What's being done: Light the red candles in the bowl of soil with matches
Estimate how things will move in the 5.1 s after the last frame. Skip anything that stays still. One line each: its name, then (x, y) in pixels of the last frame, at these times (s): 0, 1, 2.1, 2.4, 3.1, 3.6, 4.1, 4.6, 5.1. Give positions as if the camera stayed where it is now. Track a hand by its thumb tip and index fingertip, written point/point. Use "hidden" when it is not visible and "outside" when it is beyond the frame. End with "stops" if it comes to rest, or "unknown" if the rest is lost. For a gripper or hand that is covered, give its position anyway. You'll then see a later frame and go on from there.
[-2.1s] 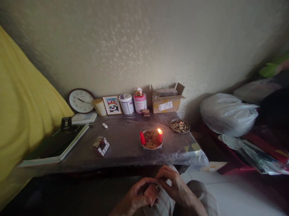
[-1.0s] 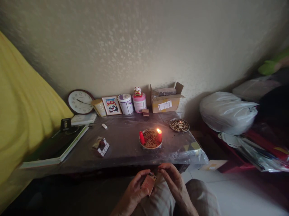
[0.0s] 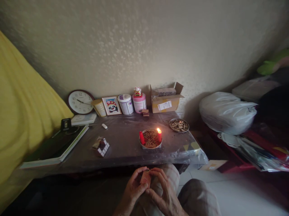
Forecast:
small reddish-brown matchbox: (146, 179) (148, 180) (148, 181) (148, 181) (149, 182) (149, 182) (149, 181) (150, 181) (153, 182)
wooden matchstick: (149, 171) (149, 172) (150, 173) (150, 173) (151, 173) (151, 173) (151, 173) (152, 174) (155, 174)
left hand: (145, 183)/(146, 169) (146, 186)/(148, 169) (146, 187)/(148, 171) (147, 188)/(148, 171) (147, 188)/(148, 171) (147, 188)/(148, 171) (147, 187)/(149, 171) (148, 188)/(149, 172) (152, 187)/(153, 172)
right hand: (147, 190)/(149, 175) (150, 190)/(150, 176) (150, 191)/(150, 178) (150, 192)/(150, 178) (150, 192)/(150, 177) (151, 191)/(150, 177) (152, 191)/(151, 177) (152, 192)/(152, 177) (156, 192)/(155, 178)

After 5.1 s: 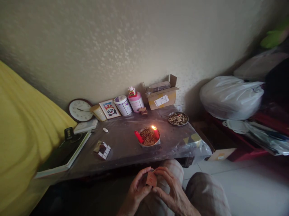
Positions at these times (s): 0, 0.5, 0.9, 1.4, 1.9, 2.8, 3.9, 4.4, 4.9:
small reddish-brown matchbox: (151, 179) (152, 178) (151, 178) (145, 177) (143, 177) (143, 182) (144, 187) stops
wooden matchstick: (153, 171) (153, 171) (153, 170) hidden hidden hidden (148, 184) (148, 182) (148, 181)
left hand: (150, 185)/(151, 169) (150, 184)/(151, 169) (149, 184)/(150, 169) (143, 182)/(145, 168) (141, 183)/(143, 169) (140, 186)/(143, 175) (143, 191)/(144, 182) stops
right hand: (154, 189)/(153, 175) (154, 188)/(153, 174) (154, 187)/(152, 174) (147, 185)/(146, 173) (146, 186)/(144, 173) (147, 172)/(147, 171) stops

